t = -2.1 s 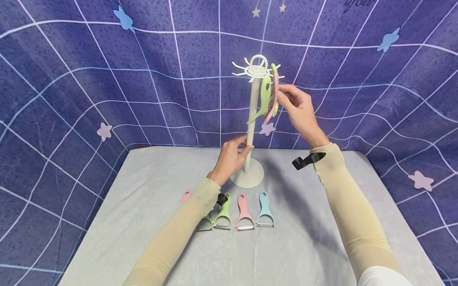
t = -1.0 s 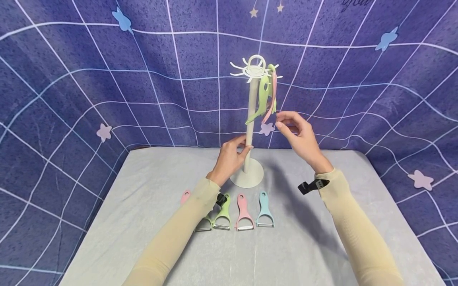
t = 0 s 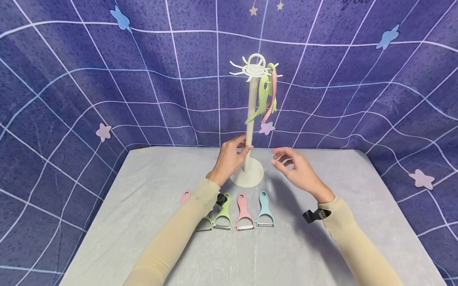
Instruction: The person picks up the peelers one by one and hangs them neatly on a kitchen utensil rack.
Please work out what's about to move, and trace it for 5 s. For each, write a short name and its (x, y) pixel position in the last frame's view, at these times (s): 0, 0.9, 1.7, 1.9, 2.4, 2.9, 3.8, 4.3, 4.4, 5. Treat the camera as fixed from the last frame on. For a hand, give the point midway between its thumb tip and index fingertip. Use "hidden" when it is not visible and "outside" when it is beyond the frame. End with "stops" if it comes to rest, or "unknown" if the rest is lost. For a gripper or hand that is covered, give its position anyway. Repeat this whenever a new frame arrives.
light blue peeler: (265, 208) (265, 208) (265, 208) (265, 208) (263, 205) (263, 205) (265, 203) (272, 198) (273, 196) (287, 178)
right hand: (267, 157) (266, 192) (260, 207) (259, 208) (260, 208) (260, 208) (263, 207) (270, 201) (271, 201) (281, 182)

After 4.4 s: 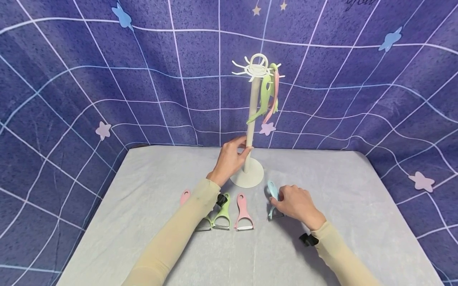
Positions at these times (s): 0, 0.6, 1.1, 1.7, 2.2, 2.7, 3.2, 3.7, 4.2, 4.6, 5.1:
light blue peeler: (273, 197) (288, 178) (292, 152) (294, 123) (290, 101) (285, 87) (281, 78) (271, 67) hidden hidden hidden
right hand: (271, 201) (281, 183) (285, 154) (288, 123) (284, 103) (279, 90) (273, 81) (266, 79) stops

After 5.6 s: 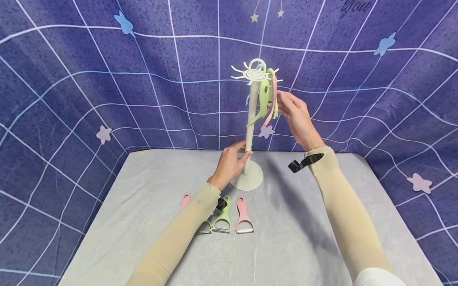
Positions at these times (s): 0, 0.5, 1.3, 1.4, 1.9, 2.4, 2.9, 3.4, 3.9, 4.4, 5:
left hand: (247, 148) (247, 148) (247, 149) (247, 148) (247, 148) (247, 149) (235, 157) (225, 179) (232, 208) (239, 220) (241, 218)
right hand: (272, 94) (278, 110) (273, 131) (271, 133) (259, 136) (250, 137) (245, 137) stops

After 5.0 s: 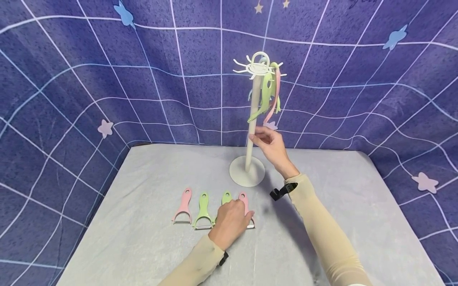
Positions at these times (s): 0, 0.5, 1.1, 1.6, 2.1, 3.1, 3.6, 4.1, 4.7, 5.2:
pink peeler: (245, 209) (246, 209) (247, 210) (246, 209) (242, 209) (225, 184) (226, 166) (226, 146) (229, 116) (231, 93)
left hand: (242, 215) (242, 211) (241, 210) (239, 212) (234, 213) (223, 184) (221, 166) (222, 145) (225, 116) (227, 94)

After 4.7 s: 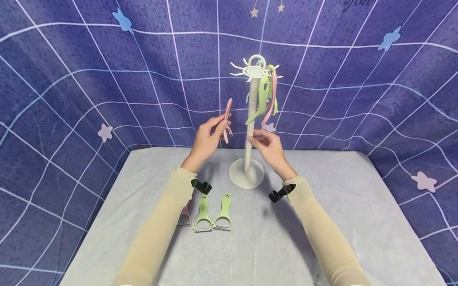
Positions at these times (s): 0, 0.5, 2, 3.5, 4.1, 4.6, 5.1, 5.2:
pink peeler: (227, 118) (229, 96) (239, 80) (242, 82) stops
left hand: (223, 118) (225, 97) (236, 80) (223, 106) (223, 152) (223, 182) (218, 203) (218, 207)

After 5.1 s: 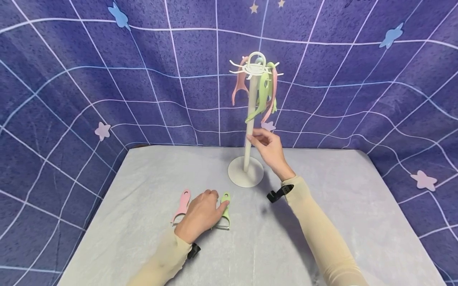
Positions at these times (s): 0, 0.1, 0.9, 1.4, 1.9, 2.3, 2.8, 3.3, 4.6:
green peeler: (225, 211) (225, 211) (225, 211) (226, 210) (226, 210) (225, 208) (224, 207) (222, 197) (219, 157)
left hand: (217, 202) (218, 206) (221, 210) (219, 211) (220, 212) (218, 210) (217, 208) (217, 199) (215, 156)

